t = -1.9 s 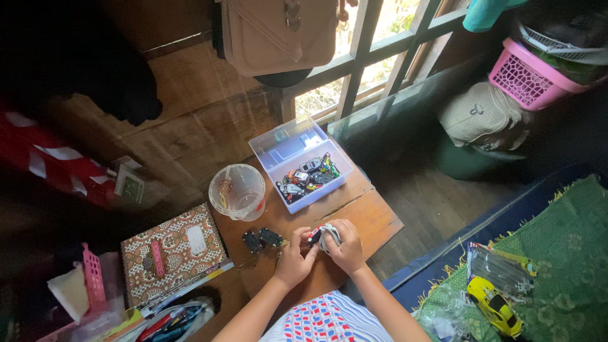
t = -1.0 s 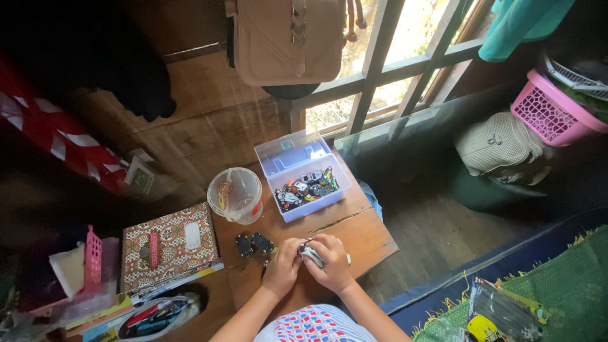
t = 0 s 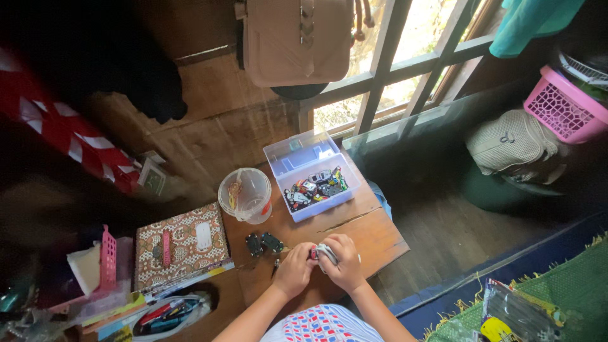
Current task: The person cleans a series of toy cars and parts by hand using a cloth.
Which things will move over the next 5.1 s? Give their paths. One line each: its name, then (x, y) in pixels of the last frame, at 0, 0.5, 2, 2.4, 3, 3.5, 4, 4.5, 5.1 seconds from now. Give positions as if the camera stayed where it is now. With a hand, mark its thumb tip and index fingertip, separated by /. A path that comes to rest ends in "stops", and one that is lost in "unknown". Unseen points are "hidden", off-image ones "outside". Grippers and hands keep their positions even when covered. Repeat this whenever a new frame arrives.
pale grey cloth: (327, 253) (324, 253) (318, 258) (325, 256) (326, 253) (327, 250) (322, 262) (324, 253) (316, 260)
red and white toy car: (313, 254) (306, 243) (321, 199) stops
red toy car with white roof: (254, 245) (254, 245) (254, 250) (269, 249) (312, 250) (308, 252) (315, 254) (312, 258) (313, 247)
left hand: (315, 260)/(314, 248) (305, 245)/(301, 235) (261, 262)/(240, 226) (281, 260)/(260, 231) (315, 254)/(319, 239) (310, 249)/(312, 243) (307, 257)/(322, 243) (296, 252)/(317, 241) (293, 240)/(315, 235)

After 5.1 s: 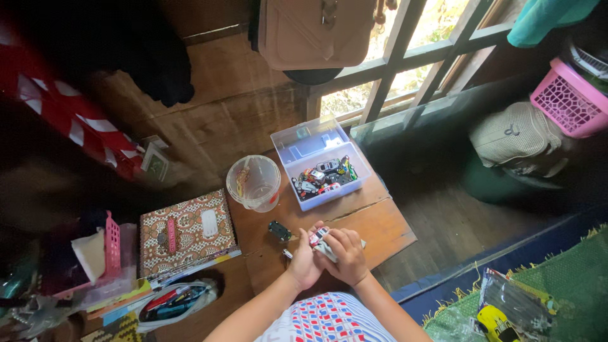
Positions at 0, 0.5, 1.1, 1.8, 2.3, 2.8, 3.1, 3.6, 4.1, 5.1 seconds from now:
pale grey cloth: (325, 249) (329, 247) (345, 236) (336, 236) (344, 242) (336, 246) (334, 246) (337, 244) (339, 244) (339, 250)
left hand: (299, 229)/(322, 224) (301, 231)/(323, 226) (303, 231)/(321, 225) (304, 235)/(320, 225) (323, 244)/(314, 238) (321, 239)/(319, 226) (318, 237)/(323, 224) (322, 240)/(326, 225) (317, 238)/(317, 229) (320, 238)/(319, 223)
right hand: (321, 252)/(327, 234) (322, 247)/(326, 234) (335, 236)/(344, 224) (329, 237)/(334, 227) (336, 238)/(343, 228) (330, 248)/(335, 232) (327, 248)/(331, 233) (329, 244)/(336, 234) (330, 245)/(337, 233) (334, 252)/(335, 240)

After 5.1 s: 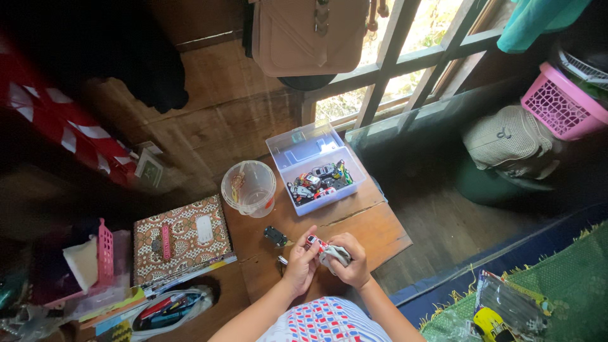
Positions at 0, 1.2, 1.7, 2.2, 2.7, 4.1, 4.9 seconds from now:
pale grey cloth: (335, 256) (336, 249) (346, 244) (342, 240) (336, 246) (335, 239) (334, 234)
red toy car with white roof: (316, 242) (322, 241) (314, 241) (324, 252) (319, 250) (301, 189) (301, 189)
left hand: (316, 243)/(315, 228) (320, 245)/(326, 231) (312, 240)/(319, 233) (323, 251)/(331, 240) (325, 255)/(323, 235) (282, 252)/(261, 226) (283, 247)/(268, 225)
right hand: (331, 257)/(331, 245) (330, 247)/(333, 239) (339, 242)/(345, 234) (334, 239)/(340, 233) (328, 246)/(334, 236) (329, 237)/(334, 231) (327, 234)/(333, 228)

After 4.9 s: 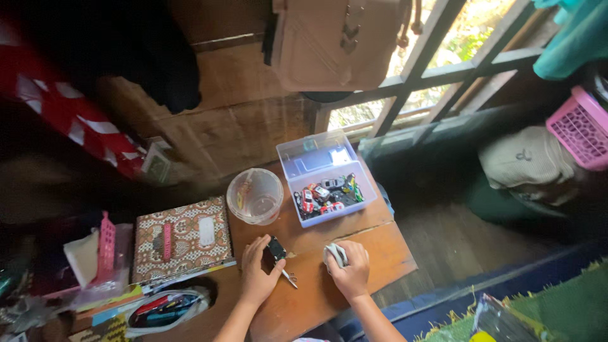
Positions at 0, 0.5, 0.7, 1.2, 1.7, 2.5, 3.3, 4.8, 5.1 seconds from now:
pale grey cloth: (335, 254) (335, 252) (334, 254) (333, 253) (331, 254) (331, 255) (325, 255) (315, 305) (322, 296)
blue and green toy truck with black underside: (275, 250) (275, 254) (274, 257) (276, 258) (276, 264) (277, 265) (275, 266) (297, 314) (301, 317)
left hand: (282, 261)/(268, 237) (283, 265)/(267, 241) (283, 267)/(267, 242) (285, 271)/(270, 245) (285, 276)/(272, 248) (285, 276)/(272, 250) (286, 274)/(273, 247) (295, 340)/(302, 283) outside/(302, 286)
right hand: (328, 253)/(336, 247) (328, 250)/(335, 245) (327, 252)/(334, 245) (327, 253)/(334, 246) (325, 255)/(331, 246) (325, 255)/(332, 247) (319, 261)/(332, 242) (304, 306)/(308, 297) (313, 296)/(317, 288)

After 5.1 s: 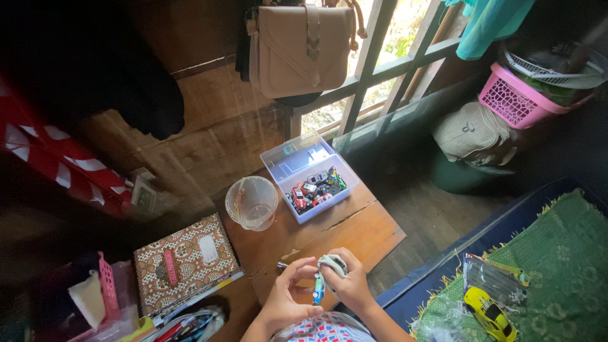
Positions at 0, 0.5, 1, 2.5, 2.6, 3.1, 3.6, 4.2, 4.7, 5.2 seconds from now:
pale grey cloth: (333, 265) (332, 272) (337, 277) (349, 256) (348, 258) (354, 254) (352, 262) (345, 289) (345, 289) (342, 277)
blue and green toy truck with black underside: (318, 287) (316, 275) (318, 281) (312, 257) (316, 257) (330, 266) (322, 257) (323, 266) (326, 272) (318, 282)
left hand: (322, 312)/(314, 260) (325, 294)/(310, 253) (322, 304)/(314, 256) (308, 274)/(314, 243) (317, 275)/(315, 242) (331, 294)/(333, 250) (316, 259)/(323, 241) (325, 274)/(323, 258) (322, 278)/(332, 261) (328, 290)/(330, 271)
right hand: (324, 267)/(327, 260) (327, 274)/(330, 264) (328, 277)/(330, 267) (340, 256)/(345, 248) (338, 258)/(344, 248) (344, 254)/(348, 244) (343, 260)/(345, 253) (336, 291)/(344, 274) (335, 289)/(343, 274) (330, 280)/(340, 265)

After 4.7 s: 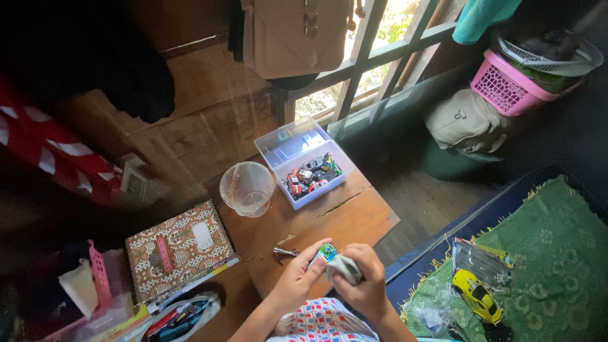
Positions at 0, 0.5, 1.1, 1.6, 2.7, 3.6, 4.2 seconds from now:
pale grey cloth: (345, 270) (342, 259) (352, 252) (353, 258) (351, 265) (357, 262) (348, 261)
left hand: (322, 260)/(331, 243) (329, 271)/(330, 253) (329, 271)/(332, 257) (328, 269)/(330, 254) (330, 266)/(327, 242) (333, 271)/(337, 247) (327, 267)/(323, 247)
right hand: (335, 270)/(344, 255) (330, 261)/(340, 246) (345, 255)/(352, 243) (342, 258)/(348, 247) (341, 271)/(347, 255) (346, 266)/(353, 248) (334, 266)/(345, 249)

